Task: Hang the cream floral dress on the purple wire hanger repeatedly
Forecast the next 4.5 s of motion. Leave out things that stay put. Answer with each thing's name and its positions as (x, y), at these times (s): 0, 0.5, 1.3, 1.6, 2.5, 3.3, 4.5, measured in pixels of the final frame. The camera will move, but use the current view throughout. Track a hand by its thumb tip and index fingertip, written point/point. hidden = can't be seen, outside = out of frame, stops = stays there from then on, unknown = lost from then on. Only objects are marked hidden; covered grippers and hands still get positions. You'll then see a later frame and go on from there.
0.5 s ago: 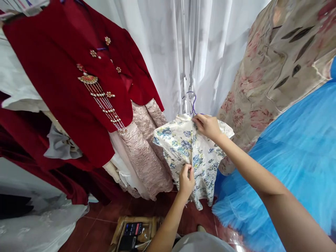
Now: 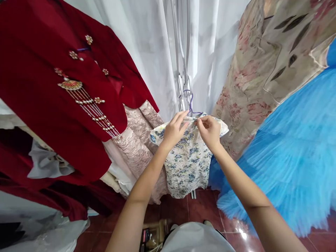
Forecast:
cream floral dress: (188, 154) (186, 147) (191, 155) (196, 175) (200, 176) (177, 155) (197, 151)
left hand: (187, 124)/(189, 121) (192, 121)/(190, 125) (150, 140)/(152, 142) (185, 153)/(186, 155) (167, 159)/(172, 159) (183, 123)/(184, 122) (172, 125)/(173, 124)
right hand: (198, 120)/(199, 123) (194, 122)/(194, 128) (196, 153)/(197, 157) (196, 164)/(195, 162) (224, 146)/(218, 144) (198, 146)/(191, 143) (219, 121)/(209, 131)

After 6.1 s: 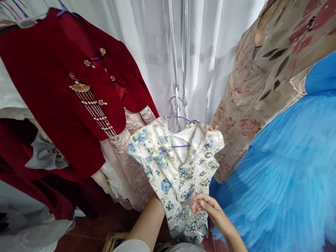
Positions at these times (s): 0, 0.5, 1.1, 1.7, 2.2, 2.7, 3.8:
cream floral dress: hidden hidden (182, 153) (185, 156) (176, 159) (177, 158) (173, 195)
right hand: (200, 201)/(192, 202) (189, 177)/(186, 177) (180, 155)/(181, 159) (181, 150)/(184, 159) (172, 135)/(174, 141) (178, 142)/(179, 147) (181, 180)/(181, 183)

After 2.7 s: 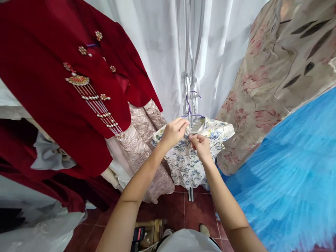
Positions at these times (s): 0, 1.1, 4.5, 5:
cream floral dress: (190, 154) (187, 190) hidden (189, 148)
left hand: (186, 124)/(188, 126) (198, 165)/(199, 165) unknown
right hand: (189, 137)/(190, 143) (194, 175)/(193, 178) (194, 185)/(189, 180) (188, 151)/(189, 156)

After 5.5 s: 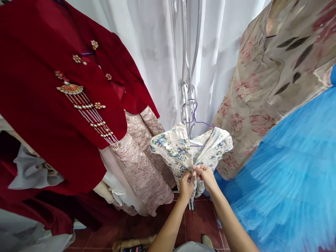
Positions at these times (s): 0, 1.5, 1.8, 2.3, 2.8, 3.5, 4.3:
cream floral dress: (190, 157) (193, 156) (186, 154) (181, 189) (209, 187) (181, 175) (196, 165)
left hand: (194, 176)/(193, 180) (177, 122)/(178, 123) (146, 127)/(147, 126) (181, 157)/(184, 158) (186, 177)/(185, 180) (165, 163)/(166, 165) (184, 134)/(185, 127)
right hand: (192, 165)/(194, 173) (187, 144)/(187, 148) (184, 157)/(185, 161) (184, 176)/(185, 167) (237, 164)/(234, 164) (197, 146)/(195, 148) (231, 146)/(226, 145)

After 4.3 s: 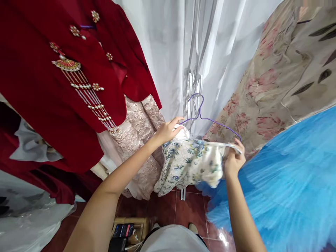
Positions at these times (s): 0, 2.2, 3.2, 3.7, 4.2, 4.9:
cream floral dress: (192, 161) (189, 161) (192, 147) (187, 155) (183, 162) (187, 152)
purple wire hanger: (201, 119) (188, 116) stops
right hand: (231, 147)/(226, 145) (193, 165)/(194, 162) (188, 160)/(188, 165) (190, 146)/(189, 151) (188, 131)/(188, 136) (187, 155)/(190, 161)

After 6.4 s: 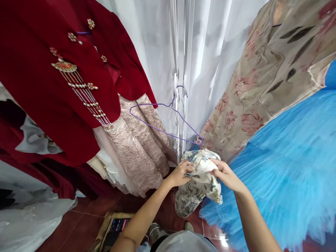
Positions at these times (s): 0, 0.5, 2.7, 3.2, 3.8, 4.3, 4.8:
cream floral dress: (198, 178) (185, 166) (154, 174) (171, 156) (181, 146) (183, 144) (176, 148)
purple wire hanger: (169, 112) (169, 112) hidden hidden (183, 114) stops
left hand: (193, 179)/(196, 175) (149, 155)/(152, 156) unknown
right hand: (207, 170)/(205, 170) (200, 129)/(202, 128) (159, 186)/(148, 177) (166, 181)/(165, 168) (176, 146)/(178, 148) (177, 149)/(179, 155) (179, 119)/(178, 126)

